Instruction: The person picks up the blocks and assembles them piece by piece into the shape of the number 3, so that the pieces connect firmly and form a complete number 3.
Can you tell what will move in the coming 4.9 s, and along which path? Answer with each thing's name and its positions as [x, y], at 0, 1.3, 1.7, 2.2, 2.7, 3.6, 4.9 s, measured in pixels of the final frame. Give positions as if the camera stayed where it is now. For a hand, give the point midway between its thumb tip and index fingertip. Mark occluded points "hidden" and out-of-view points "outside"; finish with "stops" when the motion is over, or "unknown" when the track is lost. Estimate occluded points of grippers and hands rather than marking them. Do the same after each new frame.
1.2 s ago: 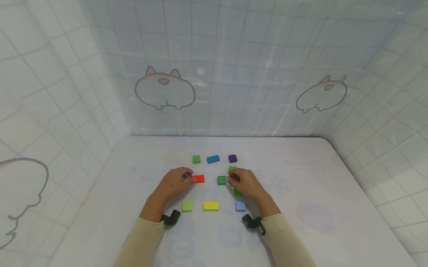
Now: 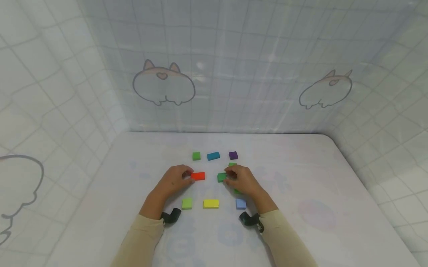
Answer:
red rectangular block: [198, 176] [199, 176] [201, 177] [203, 177] [203, 178] [206, 178] [208, 178]
left hand: [187, 179] [188, 179] [190, 179] [192, 180] [192, 180] [195, 181] [197, 180]

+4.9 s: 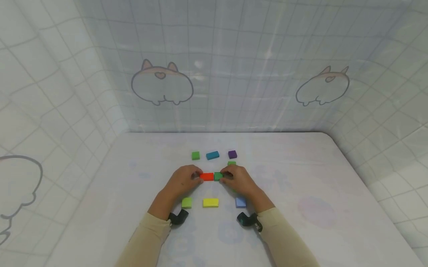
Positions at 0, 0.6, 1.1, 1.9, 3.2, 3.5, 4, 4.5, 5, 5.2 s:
right hand: [214, 178] [214, 178] [214, 178] [217, 175] [227, 165] [228, 165] [228, 166] [227, 167] stops

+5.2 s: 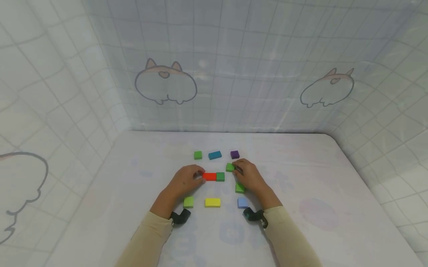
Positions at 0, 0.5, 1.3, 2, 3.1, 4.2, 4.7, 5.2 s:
right hand: [227, 169] [225, 169] [223, 170] [222, 170] [223, 171] [236, 184] [236, 190] [235, 190]

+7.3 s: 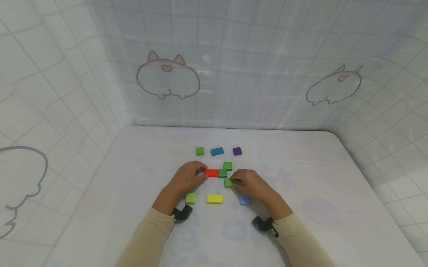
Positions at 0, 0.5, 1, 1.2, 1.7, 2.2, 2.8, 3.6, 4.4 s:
left hand: [201, 175] [201, 175] [201, 175] [201, 175] [201, 175] [201, 175] [200, 175] [206, 194] [209, 202]
right hand: [225, 186] [224, 185] [223, 185] [224, 185] [224, 185] [224, 184] [229, 185] [240, 200] [236, 201]

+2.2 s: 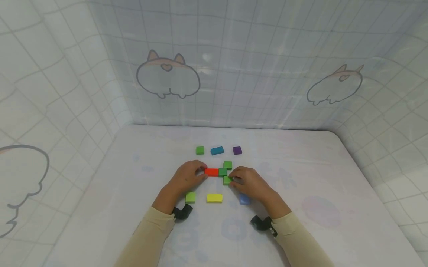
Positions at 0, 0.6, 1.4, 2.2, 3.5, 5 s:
light blue square block: [244, 200] [244, 200] [244, 199] [239, 197] [234, 194] [226, 193]
left hand: [201, 174] [200, 174] [206, 193] [208, 202] stops
right hand: [223, 183] [229, 184] [240, 200] [235, 200] [232, 200] [223, 197]

